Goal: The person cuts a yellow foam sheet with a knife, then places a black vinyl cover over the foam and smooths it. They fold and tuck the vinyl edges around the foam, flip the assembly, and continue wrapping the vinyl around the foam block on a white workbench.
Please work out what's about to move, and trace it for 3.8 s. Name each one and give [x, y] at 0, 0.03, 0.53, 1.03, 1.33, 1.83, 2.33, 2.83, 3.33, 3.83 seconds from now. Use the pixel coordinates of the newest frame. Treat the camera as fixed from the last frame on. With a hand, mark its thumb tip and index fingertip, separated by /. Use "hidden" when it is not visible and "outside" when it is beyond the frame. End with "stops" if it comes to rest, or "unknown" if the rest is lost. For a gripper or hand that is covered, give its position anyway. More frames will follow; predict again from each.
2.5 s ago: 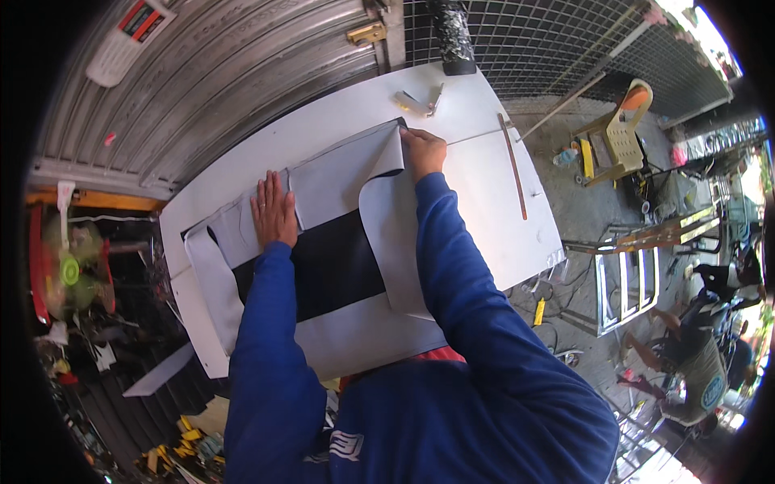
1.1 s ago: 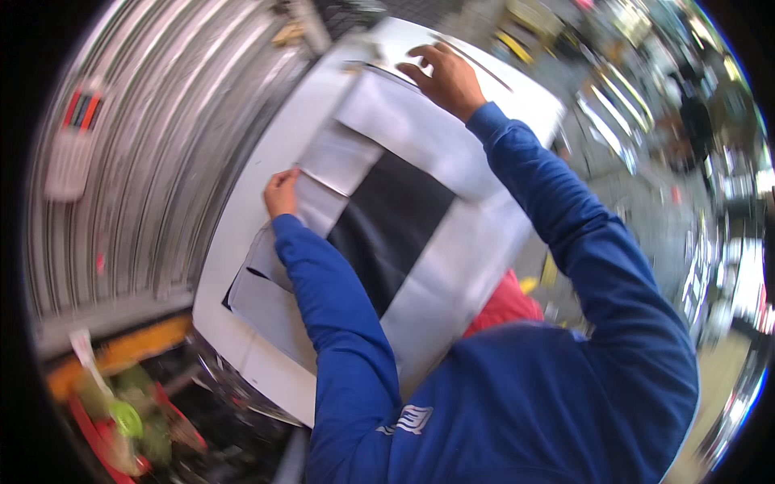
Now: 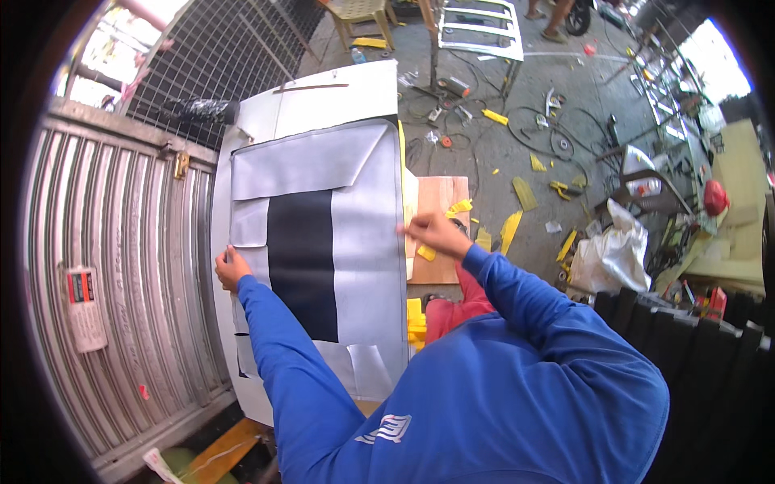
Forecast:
black and grey vinyl cover: [309, 260] [310, 262] [317, 257] [317, 252] [316, 259] [326, 261] [343, 255] [341, 251] [340, 267] [347, 254]
left hand: [229, 245]/[226, 253] [229, 247]/[224, 255] [248, 255]/[231, 262] [248, 252]/[230, 260] [292, 278]/[277, 272] [339, 283]/[311, 264] [375, 303]/[307, 267] [315, 269]/[286, 266] [273, 267]/[257, 247] [272, 250]/[259, 245]
right hand: [399, 221]/[416, 234] [402, 198]/[420, 212] [398, 132]/[409, 137] [405, 135]/[418, 143] [389, 246]/[377, 234] [403, 244]/[396, 240] [426, 239]/[431, 238] [400, 231]/[389, 234] [414, 240]/[396, 252] [438, 224]/[427, 238]

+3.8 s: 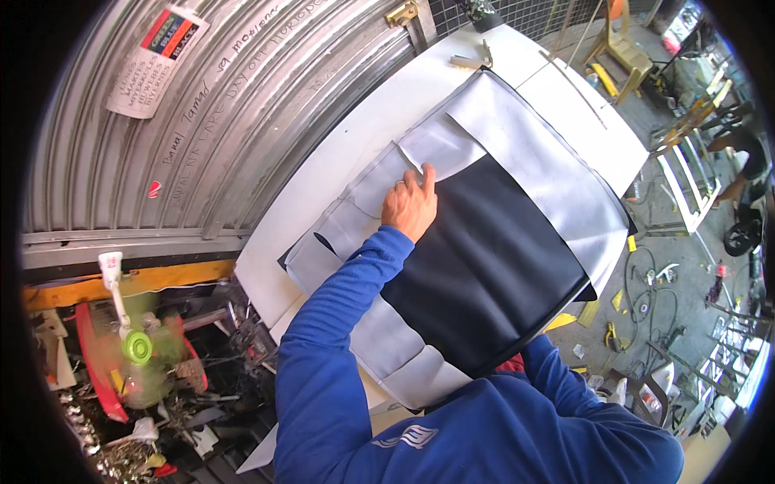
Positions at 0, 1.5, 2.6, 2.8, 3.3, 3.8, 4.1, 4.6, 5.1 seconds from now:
black and grey vinyl cover: [478, 254] [504, 277] [493, 290] [512, 279] [520, 289] [548, 163] [564, 203] [563, 163] [563, 163]
yellow foam block with plywood backing: hidden [500, 283] [422, 57] [389, 141] [388, 170] [434, 202] [445, 202] [451, 215] [445, 228]
left hand: [429, 189]/[423, 172] [458, 176]/[450, 176] [244, 194]/[253, 218] [236, 187]/[248, 210] [193, 175]/[208, 197] [312, 260]/[311, 261] [366, 290]/[355, 279] [379, 274]/[380, 256] [388, 266]/[390, 247]
right hand: [552, 300]/[532, 298] [534, 315]/[517, 320] [607, 126]/[602, 145] [564, 95]/[575, 122] [390, 37]/[432, 48] [464, 152]/[485, 145] [488, 187]/[508, 179] [479, 198]/[471, 191] [472, 216]/[477, 187]

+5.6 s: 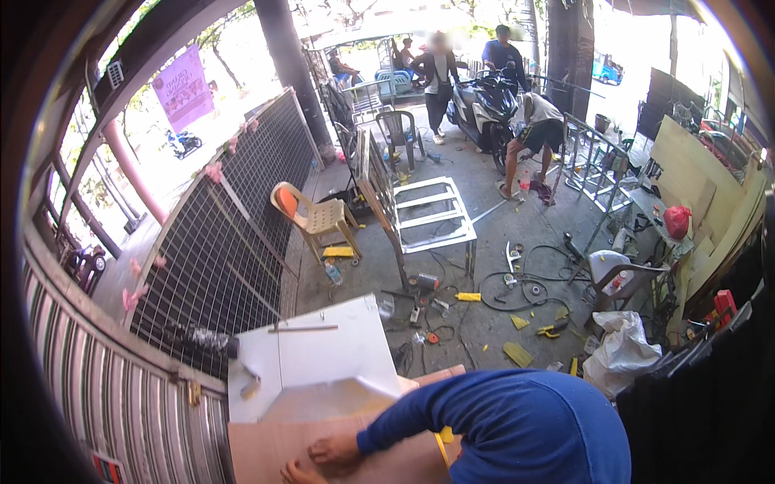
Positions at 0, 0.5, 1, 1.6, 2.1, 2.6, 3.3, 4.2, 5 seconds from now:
black and grey vinyl cover: [333, 402] [299, 398] [312, 403] [296, 402] [284, 425] [290, 420] [305, 422] [301, 429] [297, 428]
yellow foam block with plywood backing: [333, 457] [320, 438] [327, 432] [346, 481] outside stops
metal staple gun: [251, 385] [251, 385] [251, 385] [251, 385] [251, 385] [251, 385] [287, 397] [326, 409] [299, 413]
left hand: [303, 460]/[294, 460] [302, 472]/[295, 474] [308, 463]/[302, 462] [320, 459]/[301, 455] [325, 448]/[311, 429] [337, 452]/[324, 435] [339, 451]/[328, 438] [339, 445]/[328, 431] [335, 443]/[321, 431]
right hand: [337, 473]/[317, 462] [312, 418]/[311, 401] [324, 392]/[324, 390] [327, 400]/[330, 396] [324, 424]/[326, 422] [343, 442]/[325, 433] [293, 394]/[289, 394] [326, 404]/[316, 403] [295, 426]/[287, 421]

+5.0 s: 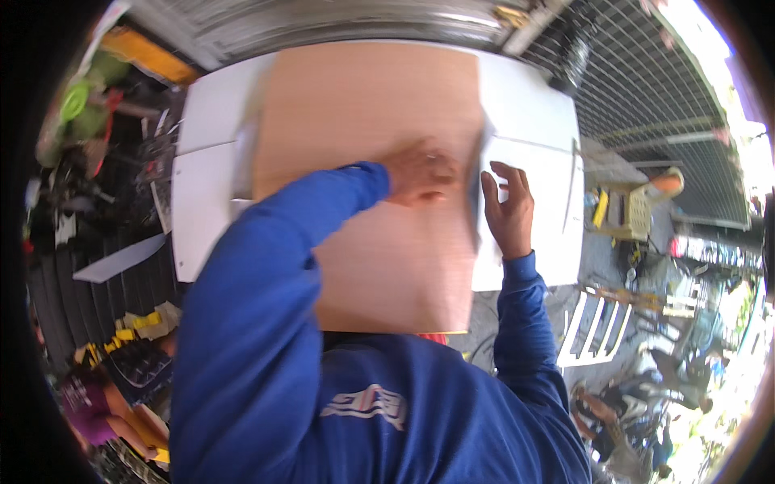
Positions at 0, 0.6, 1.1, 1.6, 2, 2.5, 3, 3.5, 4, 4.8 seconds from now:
black and grey vinyl cover: [480, 175] [480, 175] [295, 177] [294, 140] [266, 153] [260, 170] [318, 157] [350, 151] [323, 148] [106, 217]
yellow foam block with plywood backing: [363, 181] [362, 177] [354, 188] [370, 186] [370, 186] [370, 186] [370, 186] [370, 186] [370, 186] [244, 208]
metal staple gun: [503, 190] [503, 190] [503, 190] [503, 190] [503, 190] [514, 216] [275, 179] [267, 188] [312, 162] [386, 190]
left hand: [436, 198]/[457, 185] [399, 274]/[405, 257] [256, 182]/[254, 190] [281, 179]/[273, 186] [292, 197]/[280, 191] [294, 185]/[281, 187] [321, 191]/[291, 185] [288, 186]/[285, 179] [246, 148]/[251, 142] [57, 276]/[78, 243]
right hand: [484, 176]/[491, 164] [293, 151]/[300, 111] [292, 150]/[296, 114] [290, 155]/[294, 117] [281, 148]/[290, 120] [510, 198]/[522, 192] [307, 171]/[310, 153] [306, 185]/[308, 168] [332, 165]/[346, 151] [386, 190]/[400, 185]

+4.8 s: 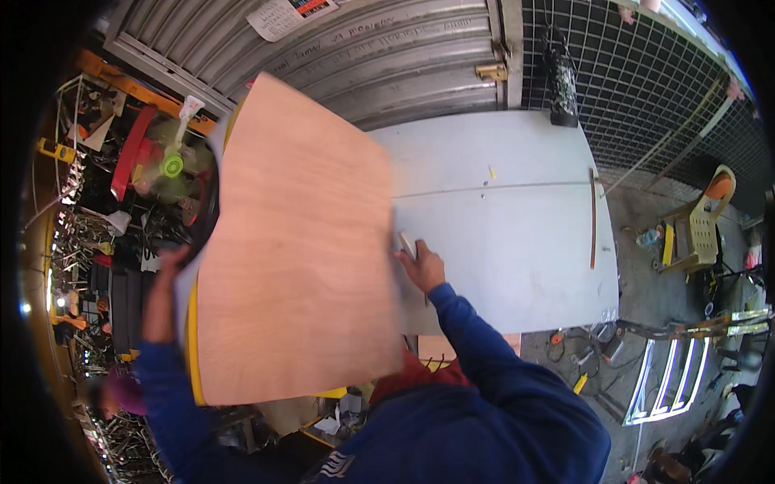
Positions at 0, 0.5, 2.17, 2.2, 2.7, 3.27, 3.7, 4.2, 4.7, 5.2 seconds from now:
black and grey vinyl cover: [200, 236] [364, 230] [402, 282] [404, 280] [417, 283] [395, 289] [398, 269] [400, 272] [419, 274] [418, 265]
yellow foam block with plywood backing: [297, 254] [388, 279] [388, 279] [388, 279] [388, 279] [388, 279] [388, 279] [390, 283] [409, 281] [406, 273]
metal staple gun: [409, 246] [611, 302] hidden hidden hidden [547, 225] stops
left hand: [157, 259]/[175, 252] [264, 329]/[258, 319] [315, 210]/[306, 214] [311, 199]/[299, 205] [300, 191]/[303, 207] [299, 205]/[297, 210] [290, 237]/[278, 237] [293, 303]/[291, 308] [285, 302]/[294, 305] [282, 292]/[291, 287]
right hand: [412, 246]/[428, 243] [593, 302]/[601, 302] [513, 175]/[535, 185] [511, 170]/[533, 182] [549, 177]/[559, 184] [541, 196]/[546, 197] [508, 248]/[524, 253] [531, 333]/[535, 343] [555, 334]/[558, 335] [546, 331]/[547, 328]

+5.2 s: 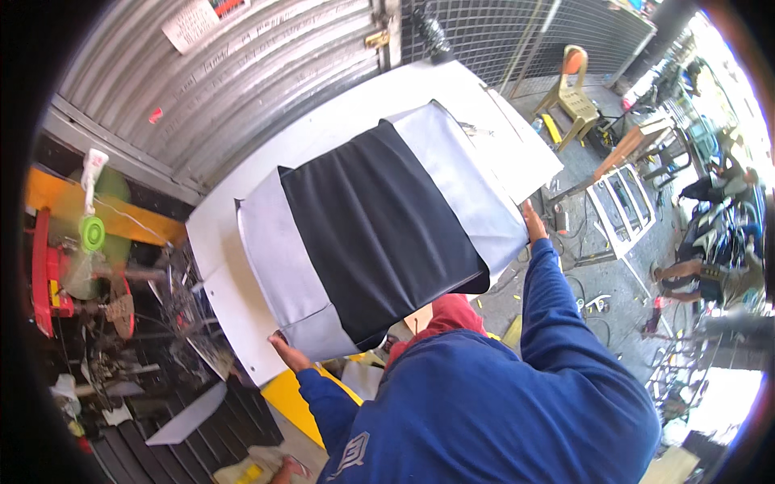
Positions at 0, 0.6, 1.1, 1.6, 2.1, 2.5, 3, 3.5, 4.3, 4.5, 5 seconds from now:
black and grey vinyl cover: [381, 230] [423, 265] [442, 237] [466, 247] [469, 252] [474, 250] [476, 245] [490, 255] [480, 260] [478, 269] [481, 282]
yellow foam block with plywood backing: [381, 236] [418, 266] [436, 240] [456, 254] [461, 257] [466, 256] [467, 250] [486, 264] [475, 268] [473, 276] [477, 288]
left hand: [273, 335]/[276, 329] [299, 267]/[285, 248] [313, 220]/[298, 209] [558, 214]/[566, 210] [576, 232]/[579, 233] [582, 230]/[586, 232] [554, 214]/[567, 222] [580, 227]/[582, 226] [576, 247]/[573, 240] [573, 249]/[569, 245] [562, 255]/[559, 259]
right hand: [522, 207]/[517, 212] [527, 334]/[505, 328] [529, 338]/[506, 330] [522, 341]/[502, 335] [566, 293]/[564, 296] [576, 234]/[581, 245] [578, 237]/[578, 239] [586, 243]/[586, 248] [579, 247]/[579, 255] [574, 263]/[574, 269] [555, 289]/[557, 281]

